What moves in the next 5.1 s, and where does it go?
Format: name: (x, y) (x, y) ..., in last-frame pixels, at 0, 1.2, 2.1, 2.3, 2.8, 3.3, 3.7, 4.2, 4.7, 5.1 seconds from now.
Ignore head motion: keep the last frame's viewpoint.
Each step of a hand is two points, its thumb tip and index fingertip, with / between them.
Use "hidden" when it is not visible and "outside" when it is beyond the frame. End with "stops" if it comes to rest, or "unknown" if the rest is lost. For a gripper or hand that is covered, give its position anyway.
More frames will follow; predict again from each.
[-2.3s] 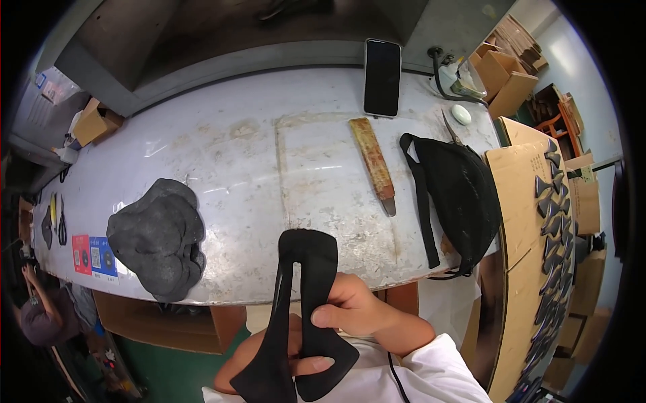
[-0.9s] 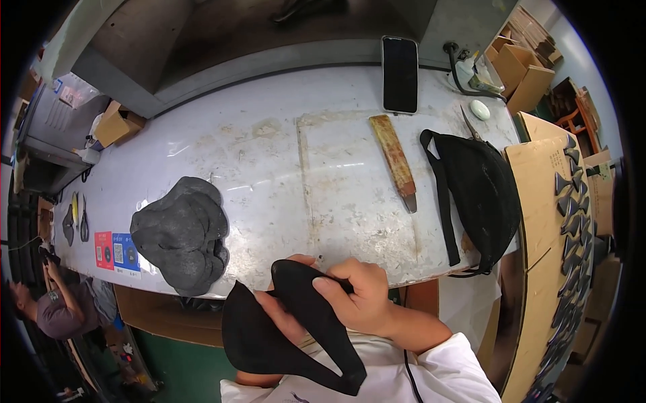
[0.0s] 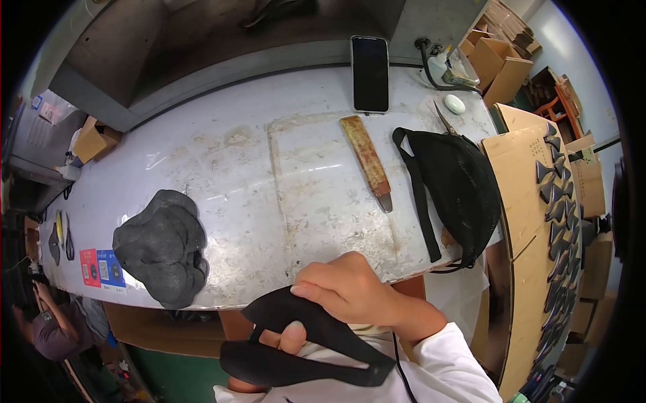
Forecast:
black fabric-covered bicycle saddle: (298, 341) (288, 283) (217, 281) (230, 275) (324, 323) (319, 332) (325, 323) (331, 325) (302, 262) (190, 40)
left hand: (293, 324)/(299, 298) (316, 342)/(332, 298) (258, 310)/(236, 273) (246, 311)/(240, 273) (294, 291)/(305, 297) (298, 293)/(301, 297) (299, 280)/(305, 278) (303, 282)/(311, 287) (251, 220)/(246, 214) (208, 57)/(199, 51)
right hand: (300, 287)/(306, 289) (329, 299)/(324, 306) (315, 310)/(323, 283) (323, 312)/(325, 270) (316, 282)/(316, 254) (313, 285)/(315, 260) (316, 281)/(325, 290) (325, 273)/(332, 296) (387, 244)/(372, 247) (383, 249)/(371, 251)

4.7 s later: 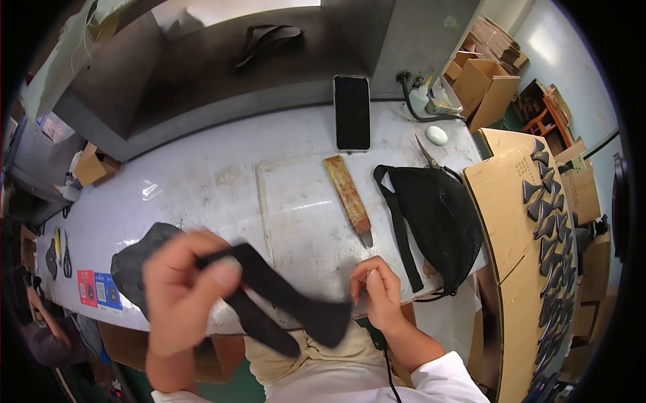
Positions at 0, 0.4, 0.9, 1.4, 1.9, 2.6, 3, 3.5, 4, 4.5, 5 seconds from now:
black fabric-covered bicycle saddle: (278, 297) (181, 78) stops
black fabric-covered bicycle saddle: (266, 40) (266, 40) (266, 40) (258, 227) (292, 360) (293, 364) (301, 375) (308, 369) (312, 363) (294, 348) (292, 348)
left hand: (232, 261)/(228, 255) (197, 97)/(189, 90) (263, 76)/(245, 63) (195, 257)/(158, 233) (299, 336)/(295, 323) (289, 341)/(285, 328) (283, 344)/(281, 327) (280, 327)/(283, 316) (275, 324)/(273, 314) (253, 319)/(252, 309) (230, 315)/(231, 304)
right hand: (367, 276)/(353, 280) (363, 281)/(352, 282) (352, 288)/(347, 284) (356, 280)/(347, 283) (292, 330)/(305, 317) (292, 322)/(304, 330) (290, 320)/(297, 327) (297, 319)/(304, 328) (299, 339)/(308, 354) (307, 363)/(323, 363) (316, 364)/(335, 352)

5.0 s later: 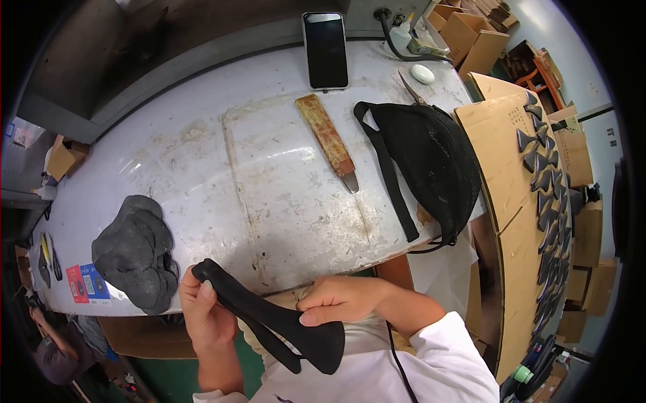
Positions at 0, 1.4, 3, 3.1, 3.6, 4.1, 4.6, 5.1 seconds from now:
black fabric-covered bicycle saddle: (273, 320) (275, 327) (241, 304) (232, 281) (245, 299) (250, 287) (251, 253) (212, 267)
left hand: (208, 286)/(208, 273) (265, 297)/(280, 310) (221, 297)/(236, 288) (250, 300)/(222, 268) (205, 284)/(227, 277) (246, 290)/(267, 286) (279, 309)/(295, 307) (281, 310)/(267, 285)
right hand: (308, 332)/(328, 316) (293, 292)/(280, 285) (282, 315)/(256, 285) (281, 305)/(249, 272) (278, 303)/(248, 281) (283, 281)/(255, 256) (288, 277)/(263, 248) (295, 266)/(290, 233)

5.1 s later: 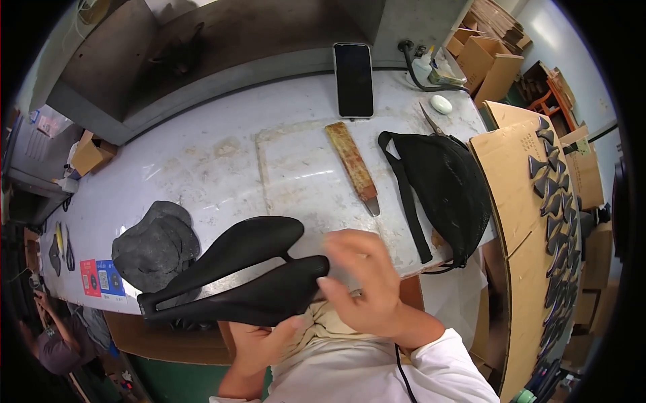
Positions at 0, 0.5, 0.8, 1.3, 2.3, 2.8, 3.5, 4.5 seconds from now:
black fabric-covered bicycle saddle: (240, 274) (258, 309) (261, 341) (259, 352) (263, 328) (261, 324) (271, 317) (328, 286)
left hand: (302, 319)/(290, 295) (275, 311)/(279, 294) (299, 336)/(295, 323) (301, 342)/(295, 326) (288, 313)/(297, 298) (280, 302)/(293, 292) (264, 287)/(283, 275) (292, 299)/(284, 296)
right hand: (320, 277)/(322, 247) (311, 310)/(310, 285) (310, 306)/(327, 308) (313, 309)/(330, 317) (311, 291)/(316, 307) (310, 292)/(319, 308) (324, 295)/(309, 297) (305, 325)/(302, 275)

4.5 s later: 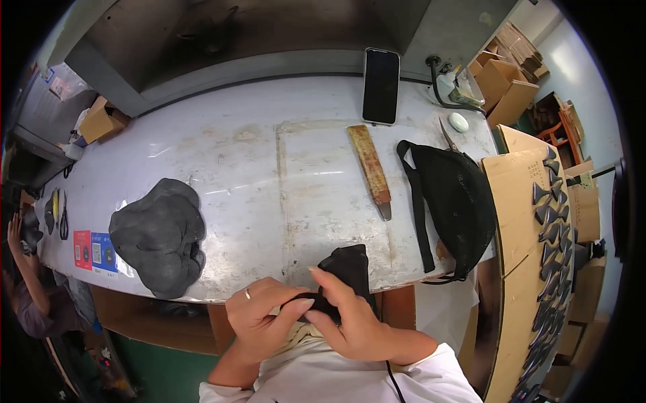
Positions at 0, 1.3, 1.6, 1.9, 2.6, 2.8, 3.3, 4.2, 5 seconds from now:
black fabric-covered bicycle saddle: (338, 284) (313, 325) (319, 307) (323, 303) (328, 293) (334, 287) (319, 288) (243, 231) hidden
left hand: (301, 293)/(293, 289) (285, 294)/(296, 308) (295, 297)/(295, 310) (294, 289)/(293, 306) (318, 277)/(309, 285) (345, 304)/(319, 265) (291, 269)/(305, 280) (229, 275)/(268, 287) (261, 265)/(260, 284)
right hand: (310, 321)/(314, 271) (319, 317)/(307, 266) (328, 306)/(332, 251) (323, 308)/(332, 242) (339, 269)/(351, 221) (347, 253)/(350, 217) (348, 258)/(344, 220) (298, 324)/(294, 289) (364, 302)/(364, 289)

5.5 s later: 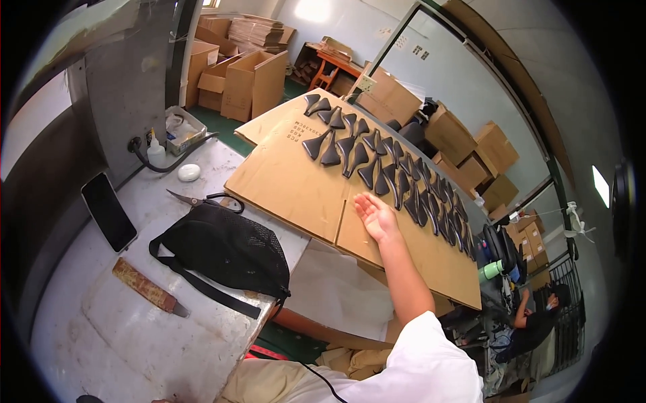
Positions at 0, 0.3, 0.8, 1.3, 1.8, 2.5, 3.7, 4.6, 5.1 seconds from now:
glossy black bare bicycle saddle: (323, 148) (319, 148) (311, 136) outside outside outside (154, 390) (156, 376) (156, 376)
left hand: (166, 402)/outside outside outside outside/(126, 401) outside unknown
right hand: (372, 194)/(366, 193) (333, 156)/(328, 164) (308, 190)/(312, 195) outside outside (195, 389)/(184, 380) outside outside outside

